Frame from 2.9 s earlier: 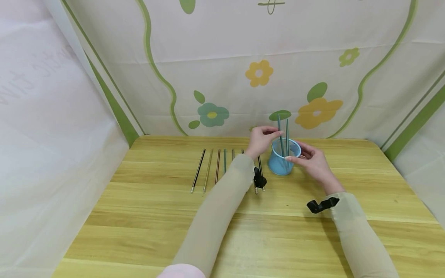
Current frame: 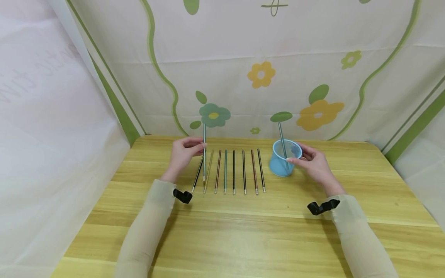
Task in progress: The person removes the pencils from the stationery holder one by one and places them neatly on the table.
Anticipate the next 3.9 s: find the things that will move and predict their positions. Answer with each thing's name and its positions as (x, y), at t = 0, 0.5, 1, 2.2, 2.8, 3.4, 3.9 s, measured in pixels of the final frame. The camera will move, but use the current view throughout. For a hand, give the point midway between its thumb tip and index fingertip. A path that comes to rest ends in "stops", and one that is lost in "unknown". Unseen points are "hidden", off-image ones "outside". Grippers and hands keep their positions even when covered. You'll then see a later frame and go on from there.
teal striped pencil: (204, 153) (190, 155) (188, 163) (188, 172) stops
left hand: (204, 142) (191, 144) (190, 152) (192, 161) (192, 158) (210, 146) (237, 142)

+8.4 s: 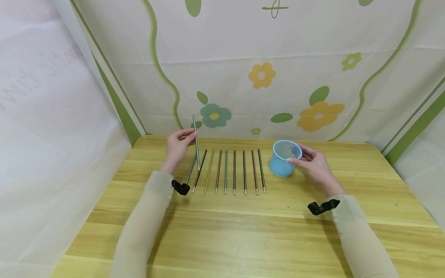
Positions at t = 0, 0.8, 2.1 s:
teal striped pencil: (197, 143) (180, 161) (183, 169)
left hand: (195, 131) (180, 149) (185, 158)

